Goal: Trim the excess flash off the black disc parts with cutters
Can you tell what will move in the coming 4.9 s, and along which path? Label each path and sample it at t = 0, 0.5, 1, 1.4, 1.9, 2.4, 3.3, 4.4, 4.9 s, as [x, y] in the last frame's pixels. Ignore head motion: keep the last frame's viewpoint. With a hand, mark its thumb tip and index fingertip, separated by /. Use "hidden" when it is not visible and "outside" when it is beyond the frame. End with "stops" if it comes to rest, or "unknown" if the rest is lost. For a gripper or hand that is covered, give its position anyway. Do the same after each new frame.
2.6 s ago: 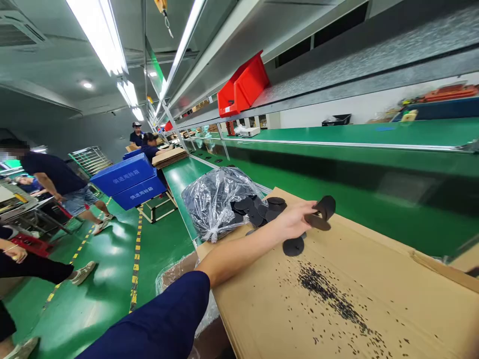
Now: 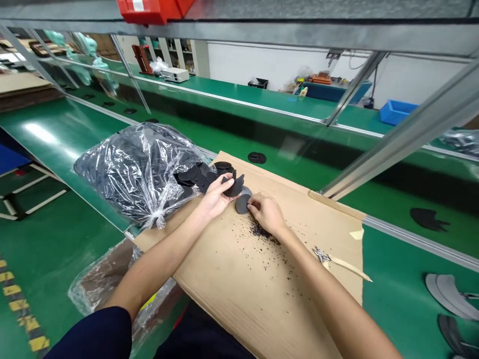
curved black plastic part: [235, 185] [268, 223] [284, 234] [278, 226] [283, 231] [284, 239] [285, 248] stops
black plastic disc: [242, 204] [289, 217] [292, 226] [294, 233] [286, 239] [283, 243] [287, 254] stops
left hand: [235, 178]/[232, 178] [283, 217]/[278, 206] [288, 230]/[283, 220] [276, 218]/[278, 215] [288, 248]/[286, 224] [289, 248]/[294, 237] [289, 253]/[293, 244] [291, 260]/[295, 248] [293, 264]/[296, 245]
right hand: [251, 206]/[250, 207] [298, 216]/[279, 219] unknown

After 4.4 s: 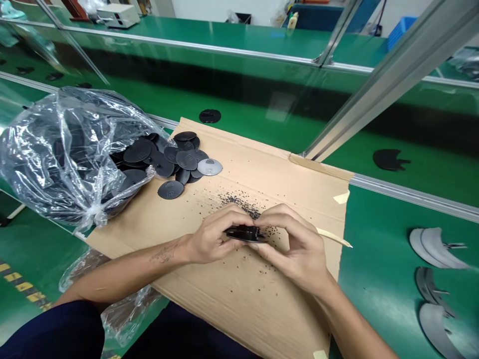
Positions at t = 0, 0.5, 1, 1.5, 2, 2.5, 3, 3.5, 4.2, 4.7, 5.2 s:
curved black plastic part: [243, 231] [242, 230] [242, 233] [244, 235] [246, 240] [245, 247] [250, 230] [251, 226] [239, 231] stops
black plastic disc: [245, 237] [243, 236] [243, 238] [246, 240] [248, 245] [248, 253] [253, 235] [253, 231] [241, 235] [242, 236] [243, 238]
left hand: [249, 241]/[256, 224] [253, 244]/[258, 220] [250, 237]/[253, 225] [250, 236]/[252, 228] [251, 243]/[253, 233] [254, 255]/[250, 241] [253, 248]/[264, 215] [252, 234]/[264, 212] [250, 243]/[258, 226] [250, 243]/[263, 225] [251, 246]/[259, 226]
right hand: [253, 235]/[253, 226] [251, 236]/[252, 225] [248, 241]/[246, 223] [246, 242]/[245, 224] [247, 247]/[244, 230] [248, 257]/[241, 240] [255, 235]/[249, 222] [252, 227]/[254, 218] [253, 235]/[250, 234] [253, 236]/[251, 236] [259, 235]/[256, 238]

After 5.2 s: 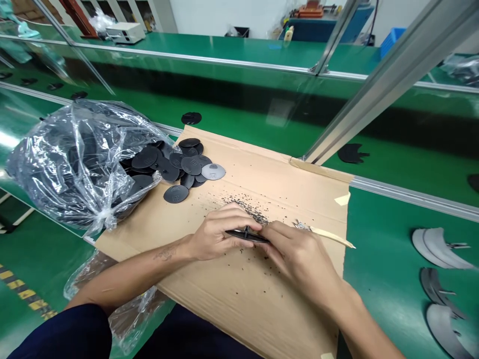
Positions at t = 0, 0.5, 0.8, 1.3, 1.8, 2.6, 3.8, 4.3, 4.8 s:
curved black plastic part: [245, 234] [246, 233] [244, 233] [244, 224] [250, 236] [253, 249] hidden [257, 204] [254, 215]
black plastic disc: [248, 238] [248, 237] [246, 237] [242, 228] [252, 240] [252, 252] hidden [245, 197] [243, 212]
cream-handled cutters: [313, 230] [313, 230] [313, 230] [306, 239] [307, 240] [280, 257] hidden [313, 208] [299, 219]
left hand: [256, 246]/[263, 226] [253, 242]/[261, 231] [255, 246]/[261, 232] [251, 229]/[254, 220] [258, 243]/[267, 231] [257, 251]/[268, 242] unknown
right hand: [263, 235]/[260, 239] [260, 236]/[255, 242] [260, 236]/[250, 241] [298, 244]/[305, 221] [309, 246]/[295, 240] [281, 261]/[271, 238] unknown

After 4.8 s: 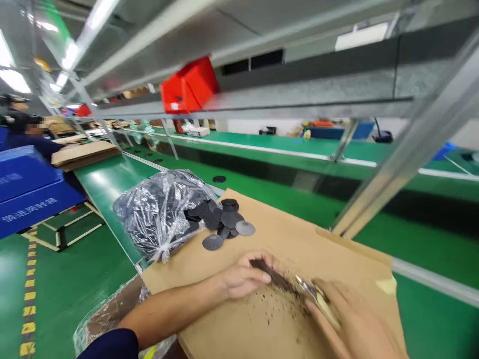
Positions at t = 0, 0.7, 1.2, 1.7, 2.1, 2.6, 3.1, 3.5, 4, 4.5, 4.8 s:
curved black plastic part: [277, 277] [271, 297] [271, 299] [274, 256] [276, 206] [269, 206] [273, 206] [268, 205] [260, 203] stops
black plastic disc: [268, 271] [269, 298] [269, 301] [265, 253] [275, 205] [268, 205] [271, 206] [265, 204] [257, 202] stops
cream-handled cutters: [319, 291] [293, 303] [292, 307] [345, 330] [369, 352] [359, 356] [356, 356] [353, 358] [354, 346] [346, 328] [346, 328]
curved black plastic part: [362, 238] [362, 238] [362, 238] [362, 238] [362, 238] hidden hidden hidden [315, 209] [327, 339] [319, 324]
left hand: [272, 280]/[264, 268] [276, 306]/[263, 290] [276, 311]/[267, 296] [273, 251]/[273, 244] [271, 203]/[275, 205] [313, 218]/[310, 212] [271, 203]/[268, 198] [287, 206]/[282, 201] [321, 202]/[314, 200] [328, 344]/[314, 319] [220, 245]/[222, 241]

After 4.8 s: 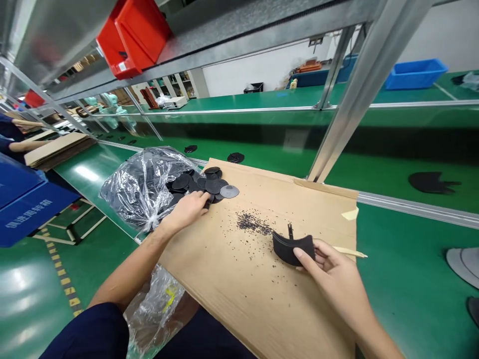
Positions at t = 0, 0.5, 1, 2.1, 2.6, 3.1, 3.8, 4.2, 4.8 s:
curved black plastic part: [293, 248] [279, 254] [281, 269] [274, 272] [276, 267] [281, 272] [273, 273] [275, 263] [273, 255]
black plastic disc: [204, 204] [250, 238] [273, 270] [268, 273] [271, 266] [275, 271] [268, 275] [269, 267] [267, 256]
left hand: [209, 207]/[211, 203] [254, 230]/[253, 223] [276, 254]/[289, 246] [282, 274]/[281, 265] [280, 281]/[282, 266] [279, 278]/[281, 267] [280, 279]/[277, 269] [271, 250]/[282, 263] [274, 268]/[288, 259]
right hand: [295, 245]/[294, 248] [282, 249]/[278, 250] [279, 254]/[284, 271] [281, 269]/[270, 256] unknown

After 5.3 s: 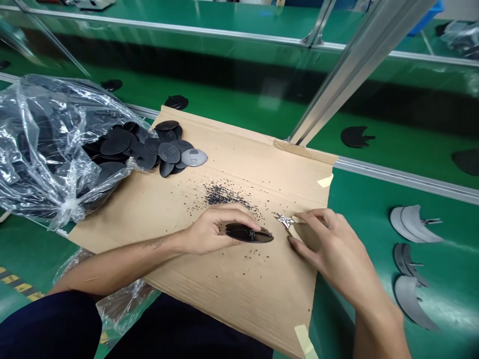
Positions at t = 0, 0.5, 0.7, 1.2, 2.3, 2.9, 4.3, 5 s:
cream-handled cutters: [292, 224] [288, 241] [275, 243] [277, 242] [275, 238] [273, 242] [279, 226] hidden
curved black plastic part: [251, 234] [244, 238] [244, 239] [244, 238] [249, 243] [251, 243] [251, 228] [256, 196]
black plastic disc: [242, 232] [238, 237] [238, 238] [238, 237] [236, 230] [241, 236] [238, 223] [245, 197]
left hand: [251, 240]/[260, 230] [248, 236]/[262, 229] [248, 235]/[263, 229] [249, 239]/[265, 229] [248, 235]/[234, 228] [248, 241]/[238, 230] [251, 237]/[264, 208] [251, 198]/[256, 191]
right hand: [293, 230]/[296, 216] [282, 241]/[282, 220] [273, 244]/[274, 228] [276, 240]/[278, 226] [272, 235]/[274, 219] [272, 236]/[271, 222] [279, 227]/[281, 215] unknown

